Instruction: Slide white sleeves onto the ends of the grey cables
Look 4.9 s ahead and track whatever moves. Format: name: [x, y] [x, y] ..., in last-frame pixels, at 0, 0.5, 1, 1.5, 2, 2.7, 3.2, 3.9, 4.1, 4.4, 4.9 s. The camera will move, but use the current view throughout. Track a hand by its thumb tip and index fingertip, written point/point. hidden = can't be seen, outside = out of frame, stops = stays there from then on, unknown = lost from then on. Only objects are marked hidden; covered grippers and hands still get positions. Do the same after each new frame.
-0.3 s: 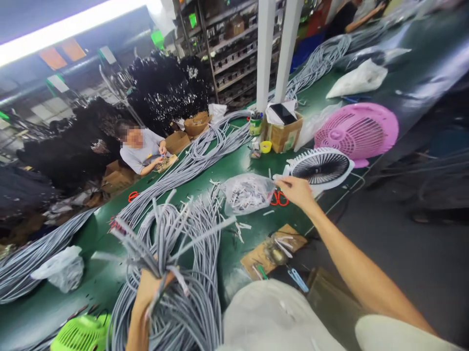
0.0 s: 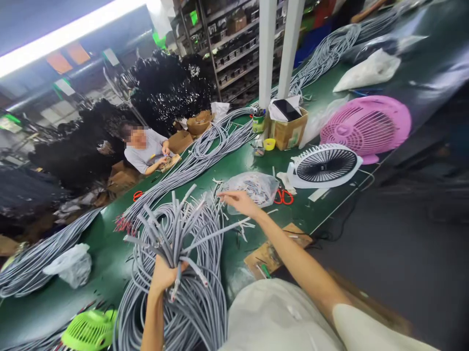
bundle of grey cables: [177, 283] [180, 280] [179, 286] [181, 283] [187, 274] [188, 276] [188, 278] [189, 277] [190, 275] [192, 271] [195, 271]
left hand: [186, 258]/[181, 258] [188, 258]/[184, 259] [188, 268]/[185, 263] [191, 267]/[189, 259] [199, 256]/[191, 259] [198, 257]/[191, 261] [200, 265]/[196, 262] [197, 264]/[192, 260] unknown
right hand: [220, 196]/[216, 197] [209, 198]/[206, 201] [243, 175]/[245, 181] [204, 216]/[204, 216] [210, 196]/[212, 197] [225, 199]/[220, 200] [248, 164]/[251, 174] [276, 140]/[268, 158] [241, 175]/[247, 182] [212, 196]/[206, 197] [196, 200]/[202, 208]

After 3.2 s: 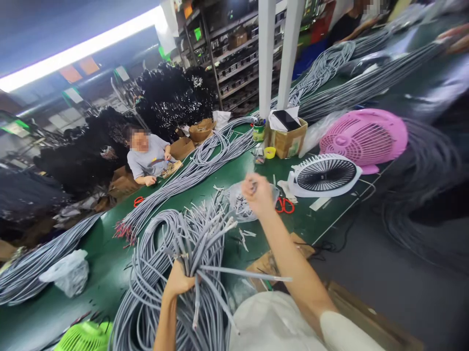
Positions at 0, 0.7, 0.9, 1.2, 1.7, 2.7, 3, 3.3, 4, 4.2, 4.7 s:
bundle of grey cables: [187, 288] [188, 287] [189, 284] [191, 280] [194, 280] [199, 273] [195, 272] [197, 274] [200, 271] stops
right hand: [249, 173]/[252, 182] [276, 150]/[268, 167] [241, 183]/[247, 190] [212, 204]/[207, 204] [197, 207]/[202, 216] [202, 198]/[206, 208] [213, 182]/[214, 193] [236, 158]/[235, 172] [200, 224]/[205, 226] [196, 220]/[197, 224] [246, 164]/[250, 173]

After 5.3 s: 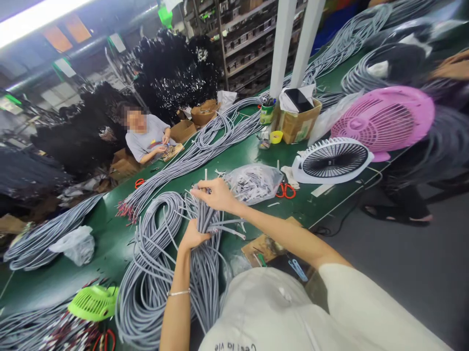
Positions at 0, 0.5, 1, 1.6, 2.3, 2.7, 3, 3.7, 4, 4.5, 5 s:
bundle of grey cables: [199, 244] [171, 258] [161, 271] [172, 273] [171, 262] [170, 259] [173, 259] [172, 256] [175, 253] [178, 246] [184, 259]
left hand: [210, 234]/[206, 233] [170, 239]/[162, 236] [151, 248]/[141, 251] [215, 234]/[202, 229] [198, 232]/[193, 224] [192, 231]/[188, 228] [194, 224]/[189, 224] [183, 228]/[178, 226] [188, 219]/[184, 216] [194, 220]/[192, 222] [205, 233]/[195, 231]
right hand: [190, 192]/[203, 201] [298, 118]/[294, 142] [250, 184]/[250, 178] [240, 199]/[239, 196] [222, 231]/[221, 233] [202, 225]/[200, 229] [194, 237]/[192, 232] [199, 224]/[199, 225] [194, 231]/[194, 235] [205, 196]/[203, 204] [253, 159]/[251, 171]

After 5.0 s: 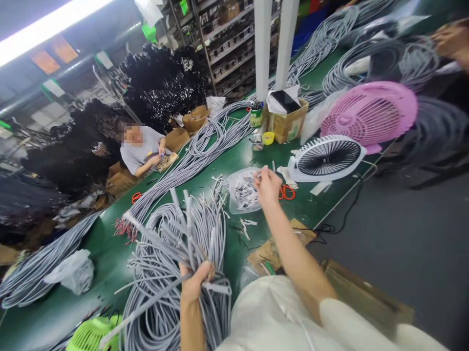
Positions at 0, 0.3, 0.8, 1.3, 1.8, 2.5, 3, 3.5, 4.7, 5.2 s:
bundle of grey cables: [187, 283] [189, 274] [196, 269] [196, 271] [180, 270] [193, 269] [185, 271] [193, 272] [200, 276] [204, 278]
left hand: [207, 250]/[197, 248] [208, 227]/[200, 237] [220, 235]/[210, 237] [224, 240]/[215, 235] [187, 244]/[189, 238] [211, 237]/[202, 242] [201, 245]/[199, 249] [209, 243]/[205, 245] [224, 243]/[219, 249] [227, 252]/[225, 251]
right hand: [250, 166]/[248, 177] [230, 218]/[223, 212] [223, 198]/[224, 208] [221, 216]/[226, 225] [259, 181]/[260, 187] [190, 202]/[198, 210] [210, 160]/[214, 175] [192, 193]/[192, 200] [209, 174]/[213, 183] [199, 208]/[201, 214]

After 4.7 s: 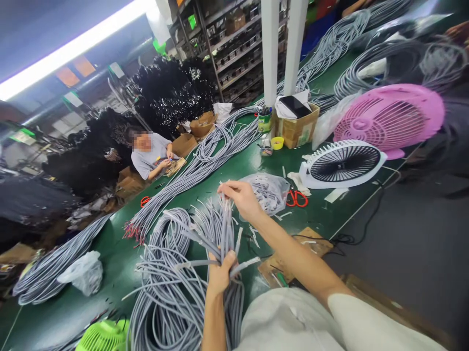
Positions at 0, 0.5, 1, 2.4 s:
left hand: [233, 250]/[227, 255] [236, 259]/[233, 258] [241, 266]/[238, 265] [220, 236]/[222, 243]
right hand: [217, 179]/[221, 188] [207, 213]/[209, 220] [220, 187]/[226, 199] [253, 193]/[258, 189]

